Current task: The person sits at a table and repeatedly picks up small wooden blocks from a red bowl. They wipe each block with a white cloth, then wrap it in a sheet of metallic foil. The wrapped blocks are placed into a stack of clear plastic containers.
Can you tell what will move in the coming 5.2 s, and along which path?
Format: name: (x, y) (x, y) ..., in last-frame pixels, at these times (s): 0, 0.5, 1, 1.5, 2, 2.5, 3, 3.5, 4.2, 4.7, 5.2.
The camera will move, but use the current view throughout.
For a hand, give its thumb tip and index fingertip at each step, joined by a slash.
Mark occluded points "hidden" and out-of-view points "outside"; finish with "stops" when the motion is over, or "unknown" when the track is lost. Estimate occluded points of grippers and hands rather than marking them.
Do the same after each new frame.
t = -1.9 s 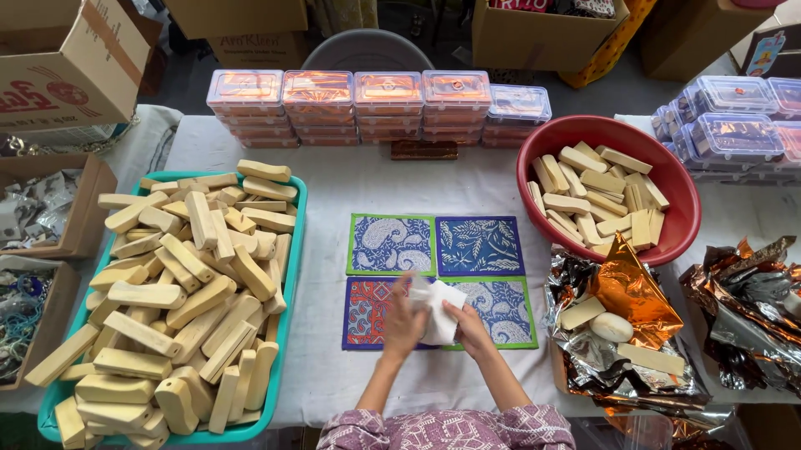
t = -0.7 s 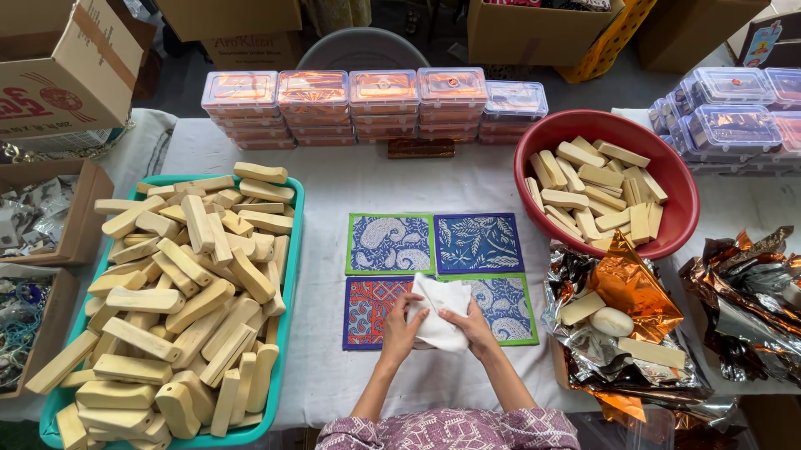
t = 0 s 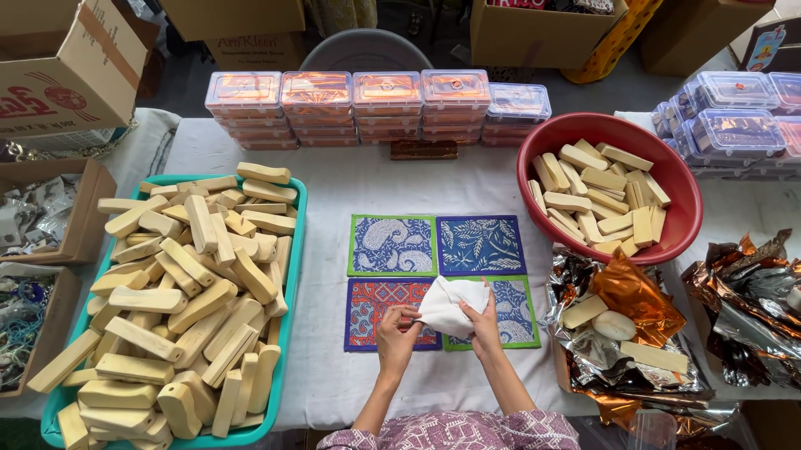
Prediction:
white cloth: (452, 306) (445, 309) (445, 316) (425, 296) (427, 298) (424, 295) (424, 295) (424, 296) (413, 302) stops
pale wooden block: hidden hidden hidden hidden hidden hidden hidden (510, 188) (437, 298) stops
left hand: (422, 321)/(419, 315) (412, 304)/(403, 294) (441, 325)/(445, 309) (423, 305)/(416, 286) (418, 303)/(418, 291) (414, 299)/(415, 290) (415, 297)/(418, 290) (413, 295)/(417, 289) (397, 301)/(402, 290) (390, 295)/(399, 299) (390, 293)/(399, 298)
right hand: (460, 304)/(482, 278) (451, 300)/(465, 269) (451, 309)/(455, 282) (452, 328)/(454, 306) (549, 246)/(557, 231) (541, 214)/(542, 214) (531, 207)/(543, 204) (521, 201)/(523, 210) (467, 277)/(472, 270) (539, 188)/(556, 174) (534, 191)/(546, 184)

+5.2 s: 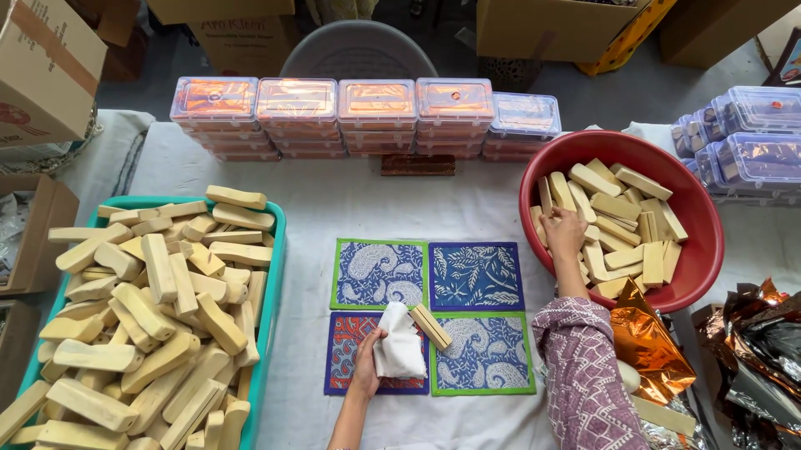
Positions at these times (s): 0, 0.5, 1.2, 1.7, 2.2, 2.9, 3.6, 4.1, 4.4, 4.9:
white cloth: (399, 344) (401, 344) (404, 342) (359, 321) (466, 349) (421, 301) (458, 327) (454, 319) (447, 324) (428, 332)
pale wooden block: hidden hidden (484, 272) (423, 328) (423, 328) (417, 327) (463, 329) (456, 328) (451, 331) (419, 352)
left hand: (376, 330)/(385, 335) (379, 330)/(389, 335) (396, 338)/(397, 327) (368, 328)/(332, 301) (460, 414)/(445, 365) (401, 417)/(403, 400) (395, 414)/(397, 399) (404, 413)/(406, 399) (400, 410)/(402, 396) (405, 381)/(402, 355)
right hand: (539, 218)/(553, 209) (535, 216)/(543, 209) (504, 279)/(503, 274) (463, 339)/(465, 325) (484, 334)/(460, 314) (418, 315)/(420, 292) (478, 319)/(463, 309) (467, 308)/(454, 307) (464, 312)/(448, 312) (427, 335)/(426, 315)

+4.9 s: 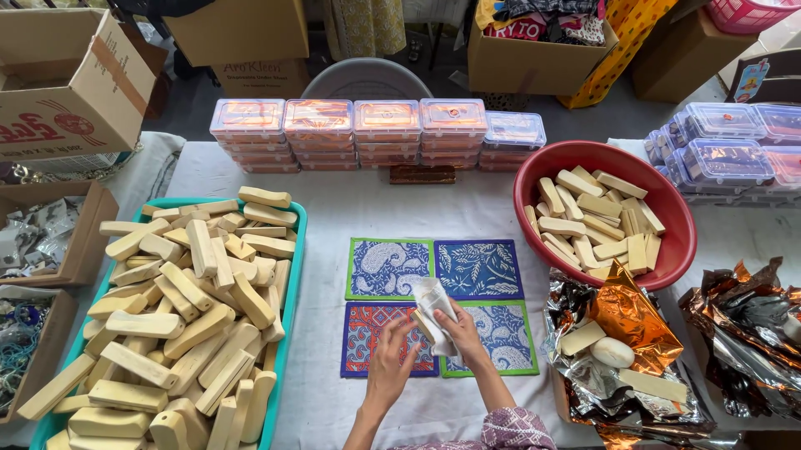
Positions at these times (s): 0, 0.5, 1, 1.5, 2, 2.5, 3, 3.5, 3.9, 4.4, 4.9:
white cloth: (436, 311) (438, 323) (457, 314) (453, 307) (421, 317) (459, 314) (426, 315) (437, 311) (460, 311) (434, 316) (441, 309)
pale wooden block: (429, 321) (431, 325) (443, 335) (461, 332) (408, 299) (452, 322) (435, 320) (428, 322) (463, 357) (440, 293) hidden
left hand: (419, 346)/(414, 323) (421, 322)/(420, 305) (436, 343)/(422, 326) (457, 360)/(453, 340) (430, 334)/(384, 288) (432, 325)/(432, 305) (441, 348)/(406, 304) (439, 347)/(413, 297) (451, 380)/(447, 367) (427, 341)/(387, 310) (404, 350)/(398, 336)
right hand: (435, 312)/(433, 297) (438, 311)/(433, 313) (479, 297)/(461, 297) (472, 299)/(457, 298) (426, 307)/(416, 306) (468, 300)/(459, 298) (443, 304)/(429, 300) (440, 311)/(434, 315) (482, 304)/(467, 302) (446, 313)/(443, 298) (450, 326)/(446, 304)

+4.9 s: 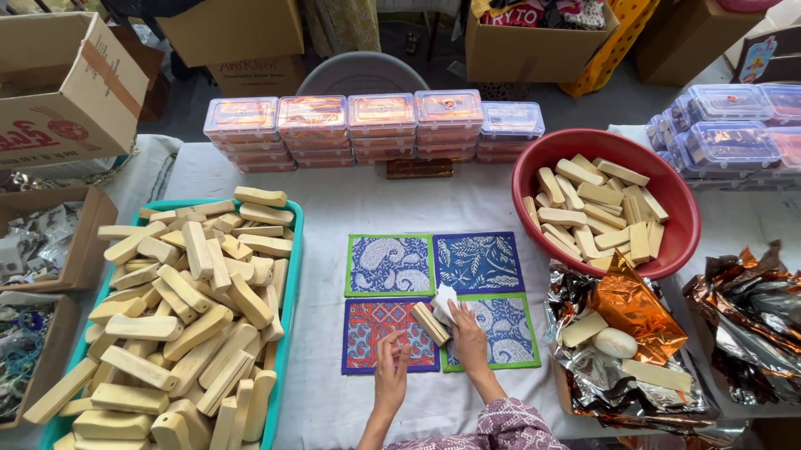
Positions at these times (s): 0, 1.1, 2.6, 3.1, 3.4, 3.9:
white cloth: (444, 304) (483, 301) (427, 331) (466, 308) (430, 313) (476, 280)
pale wooden block: (431, 324) (404, 300) (424, 338) (466, 347) (428, 284) (462, 257)
left hand: (407, 346)/(402, 331) (433, 323)/(388, 282) (432, 336)/(413, 300) (468, 372)/(455, 326) (439, 329)/(392, 292) (399, 345)/(396, 331)
right hand: (454, 320)/(449, 298) (505, 299)/(483, 290) (431, 327)/(430, 330) (487, 304)/(466, 303) (437, 303)/(431, 292) (486, 290)/(486, 276)

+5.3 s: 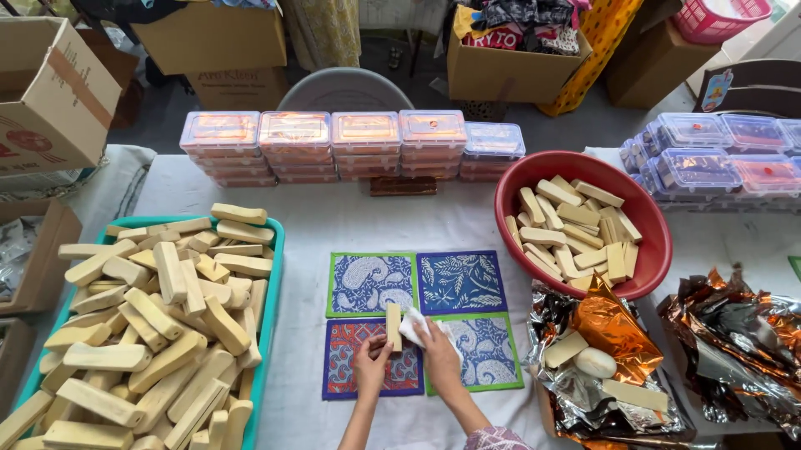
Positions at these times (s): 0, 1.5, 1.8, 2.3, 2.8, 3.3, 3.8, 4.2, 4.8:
white cloth: (416, 328) (429, 347) (462, 327) (432, 344) (441, 347) (449, 328) (443, 320) (444, 326) (435, 331)
pale wooden block: (393, 326) (397, 323) (397, 323) (397, 323) (397, 323) (397, 323) (397, 323) (387, 323) (436, 336)
pale wooden block: hidden (417, 340) (451, 347) (440, 346) (424, 327) (451, 353) (426, 311) (432, 333) (432, 333)
left hand: (390, 340)/(386, 335) (420, 344)/(394, 314) (431, 350)/(434, 339) (450, 369)/(406, 322) (426, 349)/(388, 314) (451, 375)/(438, 342) (425, 348)/(395, 319) (390, 339)/(381, 325) (439, 362)/(429, 352)
right hand: (429, 347)/(415, 322) (429, 334)/(422, 335) (465, 314)/(458, 316) (441, 331)/(421, 329) (444, 330)/(434, 329) (460, 317)/(448, 310) (447, 330)/(447, 317) (454, 323)/(442, 324) (445, 324)/(437, 324)

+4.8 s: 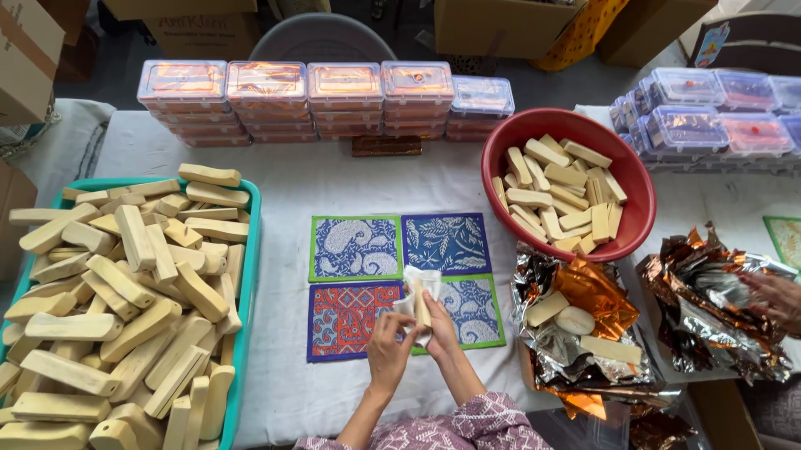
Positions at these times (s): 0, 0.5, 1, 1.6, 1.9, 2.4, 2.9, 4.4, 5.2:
white cloth: (418, 299) (419, 307) (561, 198) (524, 221) stops
pale wooden block: (419, 304) (406, 313) (395, 321) (378, 318) (371, 315) (399, 293) (400, 296) (403, 301) (410, 301)
left hand: (422, 329)/(412, 319) (400, 327)/(385, 298) (385, 321)/(390, 314) (364, 319)/(377, 320) (364, 317)/(372, 312) (406, 298)/(398, 286) (407, 299)/(400, 287) (397, 311)/(397, 289) (393, 308)/(392, 281)
right hand: (428, 292)/(421, 292) (418, 310)/(413, 303) (532, 206)/(549, 192) (448, 251)/(466, 233) (412, 308)/(416, 279) (410, 292)/(412, 272) (414, 298)/(413, 278) (419, 308)/(412, 287) (556, 258)/(604, 241)

